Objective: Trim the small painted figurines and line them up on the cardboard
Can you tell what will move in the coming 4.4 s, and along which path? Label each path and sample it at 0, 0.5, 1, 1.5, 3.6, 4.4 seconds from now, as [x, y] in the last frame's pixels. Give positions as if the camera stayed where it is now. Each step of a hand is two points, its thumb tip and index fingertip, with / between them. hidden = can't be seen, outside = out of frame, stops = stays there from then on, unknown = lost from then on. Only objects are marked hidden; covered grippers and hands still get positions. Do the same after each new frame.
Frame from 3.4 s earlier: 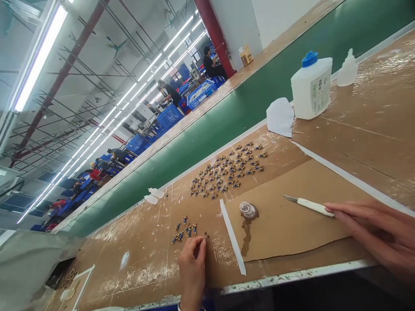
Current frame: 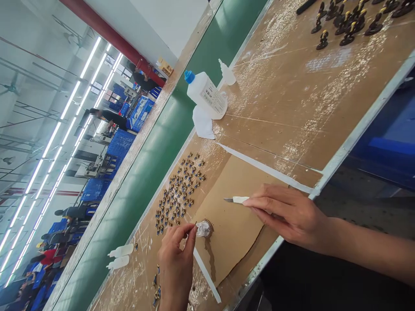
small blue and yellow figurine: [196, 225] [187, 245] [191, 296] [192, 293] outside [186, 278]
tiny round brown figurine base: [190, 297] [190, 297] [190, 297] [191, 296] outside [184, 280]
left hand: [196, 229]/[196, 229] [187, 252]/[185, 250] [187, 299]/[187, 300] [188, 296]/[189, 298] outside [178, 275]/[179, 269]
right hand: [257, 209]/[244, 205] [259, 208]/[245, 205] [252, 209]/[238, 209] [251, 209]/[239, 205] outside [249, 252]/[232, 251]

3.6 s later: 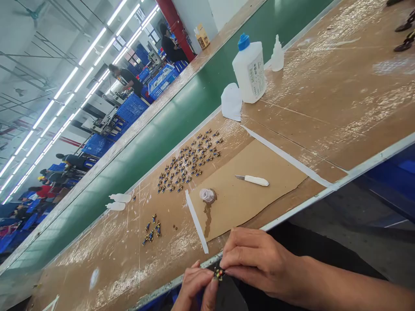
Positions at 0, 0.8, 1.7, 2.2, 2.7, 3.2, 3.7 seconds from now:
small blue and yellow figurine: [219, 273] [185, 225] hidden hidden hidden hidden hidden
tiny round brown figurine base: [219, 269] [187, 223] hidden hidden hidden hidden hidden
tiny round brown figurine base: hidden hidden hidden [175, 228] [176, 231] [176, 234] [183, 242]
left hand: [216, 278]/[212, 276] [180, 220]/[179, 218] [166, 202]/[169, 206] [169, 233]/[172, 231] [172, 230]/[176, 228] [175, 236]/[179, 237] [183, 247]/[185, 243]
right hand: [228, 270]/[221, 270] [259, 212]/[247, 205] [269, 187]/[258, 180] unknown

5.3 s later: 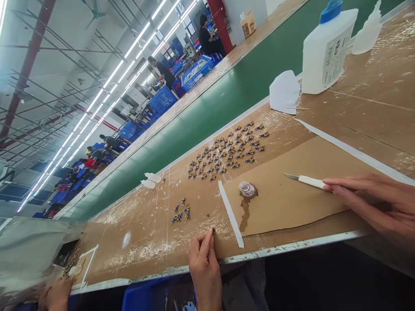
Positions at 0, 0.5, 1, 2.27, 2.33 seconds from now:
small blue and yellow figurine: hidden [176, 218] [181, 215] [248, 180] [248, 180]
left hand: [213, 241]/[216, 230] [174, 220]/[175, 216] [179, 219]/[177, 214] [247, 182]/[245, 183] [247, 182]/[245, 183]

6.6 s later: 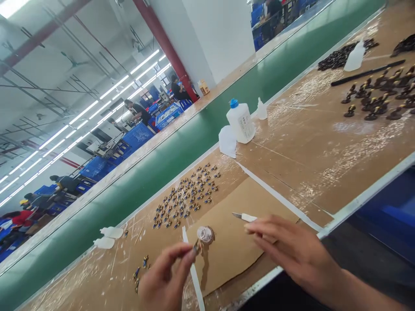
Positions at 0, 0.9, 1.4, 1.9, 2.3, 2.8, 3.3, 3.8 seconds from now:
small blue and yellow figurine: hidden hidden [148, 274] [149, 272] [169, 261] [176, 252] [177, 241] [191, 235]
left hand: [193, 249]/[189, 247] [160, 223]/[161, 226] [150, 280]/[152, 278] [154, 275]/[152, 274] [166, 263]/[165, 257] [174, 250]/[173, 248] [176, 248]/[170, 241] [189, 241]/[188, 237]
right hand: [259, 239]/[248, 230] [265, 218]/[258, 214] unknown

